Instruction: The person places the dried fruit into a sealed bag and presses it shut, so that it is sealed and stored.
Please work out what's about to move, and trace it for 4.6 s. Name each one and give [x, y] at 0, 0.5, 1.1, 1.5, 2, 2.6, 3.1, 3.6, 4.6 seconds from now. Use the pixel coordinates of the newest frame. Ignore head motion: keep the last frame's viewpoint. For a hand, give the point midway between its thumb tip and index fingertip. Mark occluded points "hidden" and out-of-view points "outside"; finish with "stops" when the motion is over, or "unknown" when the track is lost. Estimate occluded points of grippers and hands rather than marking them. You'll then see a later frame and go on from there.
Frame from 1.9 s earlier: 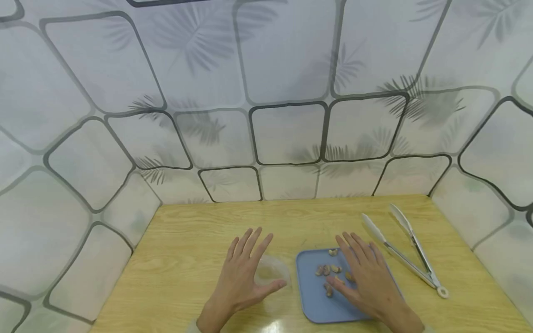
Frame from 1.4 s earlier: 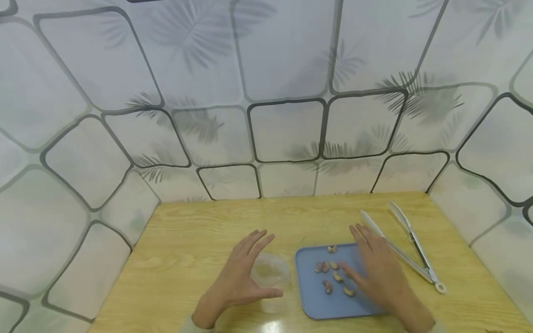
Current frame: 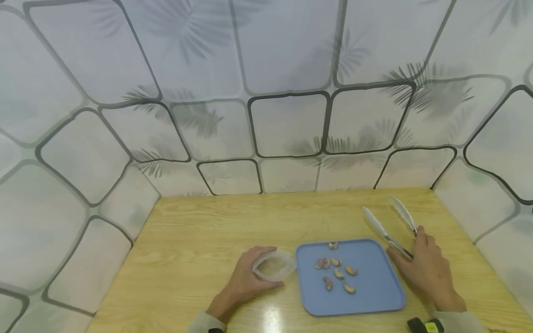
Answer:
white and steel kitchen tongs: [405, 240] [404, 240] [403, 240] [394, 239] [377, 252] [373, 259] [374, 263] [373, 262] [347, 261]
brown cashew nut: [333, 245] [333, 245] [333, 245] [333, 245] [333, 245] [333, 245] [333, 245] [332, 246] [308, 244]
right hand: [405, 236] [406, 237] [397, 239] [389, 235] [374, 251] [374, 261] [375, 263] [372, 262] [352, 262]

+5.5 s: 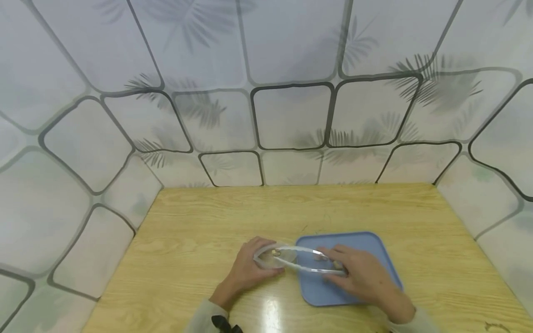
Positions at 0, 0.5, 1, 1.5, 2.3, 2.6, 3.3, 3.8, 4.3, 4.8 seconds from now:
white and steel kitchen tongs: [315, 260] [326, 254] [343, 250] [354, 250] [368, 256] [370, 260] [375, 264] [373, 261] [361, 254] [347, 256]
pale cashew nut: [335, 254] [335, 254] [335, 254] [335, 254] [335, 254] [335, 254] [334, 254] [333, 250] [319, 240] [306, 245]
right hand: [320, 262] [328, 256] [343, 250] [351, 251] [367, 261] [370, 264] [375, 269] [374, 265] [362, 257] [349, 261]

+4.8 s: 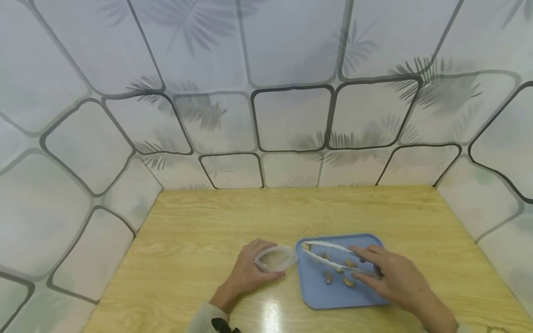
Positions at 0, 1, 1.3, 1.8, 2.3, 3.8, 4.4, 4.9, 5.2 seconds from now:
white and steel kitchen tongs: [347, 258] [321, 262] [316, 263] [316, 263] [330, 264] [352, 268] stops
pale cashew nut: [306, 247] [281, 255] [276, 257] [272, 263] stops
right hand: [350, 263] [322, 266] [318, 265] [319, 266] [332, 266] [352, 273] [356, 273] [355, 271] [355, 268]

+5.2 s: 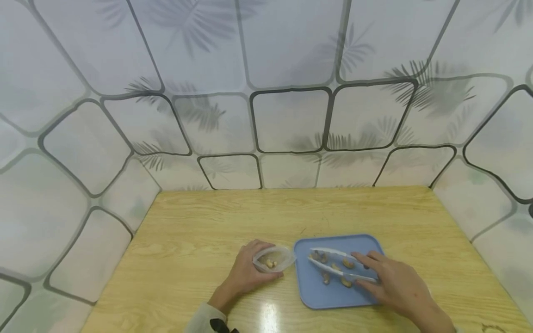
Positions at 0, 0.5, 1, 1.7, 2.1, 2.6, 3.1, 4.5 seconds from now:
white and steel kitchen tongs: [351, 266] [342, 263] [330, 263] [313, 263] [320, 265] [333, 267] [342, 266] [358, 271]
brown cashew nut: [316, 255] [304, 252] [292, 254] [277, 256] stops
right hand: [352, 268] [344, 266] [330, 265] [315, 264] [322, 267] [335, 268] [343, 269] [358, 276]

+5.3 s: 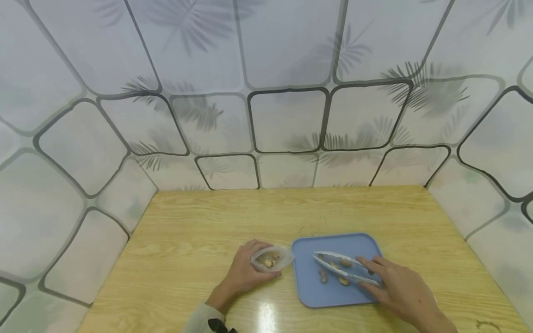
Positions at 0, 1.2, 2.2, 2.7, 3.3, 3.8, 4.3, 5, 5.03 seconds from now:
white and steel kitchen tongs: [356, 270] [316, 261] [331, 262] [343, 260] [363, 266] [379, 275] [383, 281] stops
brown cashew nut: [321, 256] [277, 254] hidden hidden hidden hidden hidden hidden hidden
right hand: [357, 273] [315, 263] [332, 264] [344, 262] [363, 269] [379, 279] [384, 284] stops

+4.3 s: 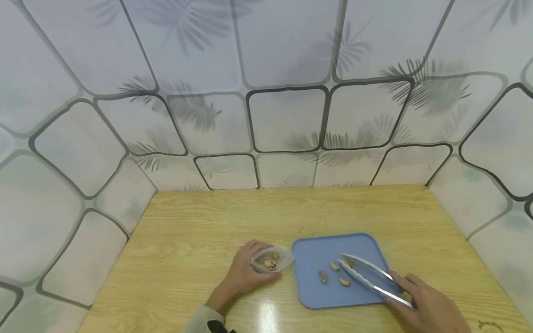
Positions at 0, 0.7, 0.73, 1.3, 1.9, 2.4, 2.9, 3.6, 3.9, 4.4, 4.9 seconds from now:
white and steel kitchen tongs: [384, 281] [383, 281] [383, 281] [373, 272] [352, 269] [331, 268] [316, 265] [328, 267] [337, 265] [357, 273] [370, 278]
brown cashew nut: [348, 263] [347, 259] [347, 259] [335, 252] [315, 252] [294, 257] [280, 257] stops
right hand: [385, 285] [385, 285] [385, 285] [373, 278] [352, 272] [333, 273] [319, 269] [330, 269] [340, 270] [359, 278] [371, 284]

